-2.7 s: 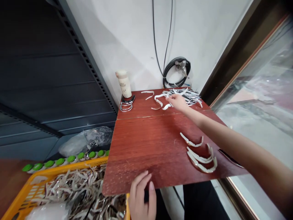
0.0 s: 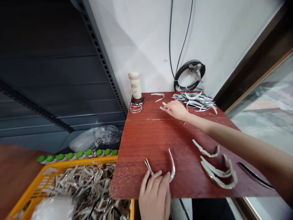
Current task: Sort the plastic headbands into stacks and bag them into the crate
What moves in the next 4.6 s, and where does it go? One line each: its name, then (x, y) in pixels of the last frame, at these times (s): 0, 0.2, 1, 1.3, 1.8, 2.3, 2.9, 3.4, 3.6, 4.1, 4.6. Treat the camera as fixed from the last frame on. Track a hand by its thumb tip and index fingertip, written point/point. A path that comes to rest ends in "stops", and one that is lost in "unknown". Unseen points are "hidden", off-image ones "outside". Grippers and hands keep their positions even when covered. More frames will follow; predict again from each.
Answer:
white curved plastic headband: (164, 105) (165, 111) (183, 138) (186, 137) (177, 139) (188, 132) (212, 152) hidden hidden hidden hidden
white curved plastic headband: (183, 113) (183, 113) (183, 113) (183, 113) (183, 113) (183, 113) (183, 113) (182, 113) (190, 110) (204, 138) (207, 142)
left hand: (164, 185)/(171, 176) (165, 190)/(174, 180) (172, 188)/(175, 184) (171, 188)/(175, 183) (171, 189)/(175, 184) (171, 189)/(176, 184) (170, 188)/(175, 182) (170, 189)/(175, 183) (170, 189)/(175, 183) (170, 188)/(175, 183) (169, 187)/(173, 181)
right hand: (165, 108)/(165, 109) (166, 105)/(166, 108) (184, 140)/(184, 142) (188, 142)/(182, 141) (173, 137)/(171, 137) (193, 133)/(187, 134) (215, 157)/(211, 156) (182, 111)/(183, 111) (190, 106)/(188, 104) (207, 144)/(202, 140) (210, 104)/(208, 103)

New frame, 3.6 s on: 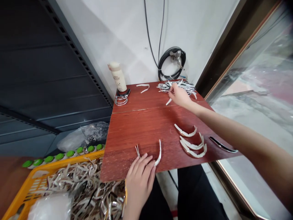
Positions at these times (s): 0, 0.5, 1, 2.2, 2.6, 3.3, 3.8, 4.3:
white curved plastic headband: (171, 98) (183, 122) (185, 125) (185, 125) (185, 125) (185, 128) (185, 129) hidden
white curved plastic headband: hidden hidden (189, 90) (177, 111) (184, 117) (182, 125) (183, 126) hidden
right hand: (170, 95)/(169, 93) (184, 126)/(182, 124) (189, 91)/(188, 90) (185, 112)/(179, 114) (188, 123)/(184, 119) (191, 137)/(193, 137) (196, 148)/(193, 144) (194, 153)/(188, 137)

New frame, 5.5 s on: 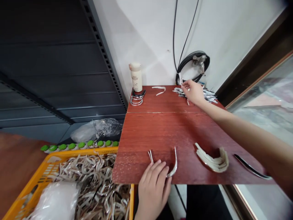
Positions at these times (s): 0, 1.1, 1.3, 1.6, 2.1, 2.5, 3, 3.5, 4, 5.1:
white curved plastic headband: (181, 81) (170, 166) stops
white curved plastic headband: (162, 88) (162, 88) (162, 89) (157, 115) (160, 142) (160, 162) hidden hidden hidden hidden
white curved plastic headband: hidden hidden hidden hidden hidden hidden hidden (195, 92) (195, 116) (195, 134)
white curved plastic headband: hidden hidden hidden hidden hidden hidden hidden hidden (199, 90) (208, 101)
left hand: (168, 177)/(169, 169) (168, 175)/(170, 172) (167, 175)/(169, 173) (167, 179)/(171, 173) (169, 180)/(173, 174) (168, 179)/(171, 173) (167, 179)/(172, 173) (168, 179)/(171, 171) stops
right hand: (181, 88)/(182, 85) (161, 99)/(157, 97) (161, 92)/(159, 95) (163, 113)/(162, 110) (166, 147)/(164, 147) (175, 176)/(169, 175) (185, 139)/(179, 137) (195, 95)/(193, 93) (204, 120)/(199, 119) (207, 97)/(207, 100)

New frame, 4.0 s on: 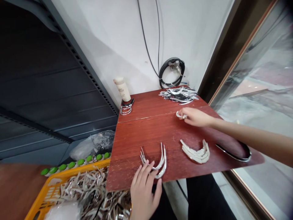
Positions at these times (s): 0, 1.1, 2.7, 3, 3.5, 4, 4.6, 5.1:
white curved plastic headband: (180, 116) (183, 132) (188, 133) (190, 142) (187, 139) (189, 139) stops
white curved plastic headband: (176, 92) (186, 101) hidden hidden hidden hidden hidden hidden
left hand: (157, 179)/(159, 171) (156, 178)/(159, 170) (159, 180)/(160, 171) (160, 179)/(161, 171) (162, 182)/(163, 174) outside outside outside
right hand: (186, 118)/(182, 117) (186, 97)/(187, 100) (191, 134)/(190, 136) (194, 143)/(193, 145) (195, 140)/(194, 141) outside outside outside/(166, 202)

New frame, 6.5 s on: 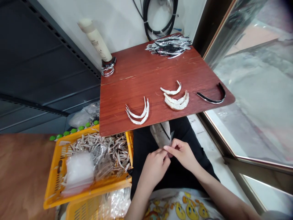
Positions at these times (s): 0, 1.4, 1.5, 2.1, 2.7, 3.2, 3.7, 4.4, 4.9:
stack of white headbands: (177, 103) (177, 103) (177, 103) (173, 105) (194, 143) (191, 140) (193, 144) (178, 142) (95, 207)
small clear plastic bag: (168, 145) (166, 136) (166, 135) (163, 137) (185, 131) (188, 131) (189, 131) (177, 139) (90, 212)
left hand: (166, 156)/(171, 159) (157, 146)/(163, 142) (157, 147)/(164, 143) (157, 148)/(165, 142) (185, 144)/(191, 137) (185, 145)/(192, 134) (184, 148)/(192, 133) (184, 158)/(178, 138) outside/(75, 219)
right hand: (165, 147)/(173, 153) (177, 137)/(181, 140) (182, 128)/(184, 132) (180, 109)/(171, 104) (202, 151)/(193, 144) (192, 145)/(187, 140) (196, 138)/(197, 142) (186, 144)/(179, 138) (159, 155)/(158, 148)

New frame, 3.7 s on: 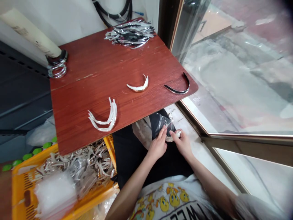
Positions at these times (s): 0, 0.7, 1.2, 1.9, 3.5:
stack of white headbands: (170, 137) (152, 142) outside outside hidden
small clear plastic bag: (165, 126) (152, 139) outside outside hidden
left hand: (163, 143)/(168, 128) (160, 156)/(153, 138) outside outside (38, 200)/(34, 200)
right hand: (171, 132)/(174, 135) (160, 143)/(155, 137) (136, 161)/(136, 151) (137, 166)/(140, 158) (126, 158)/(128, 153)

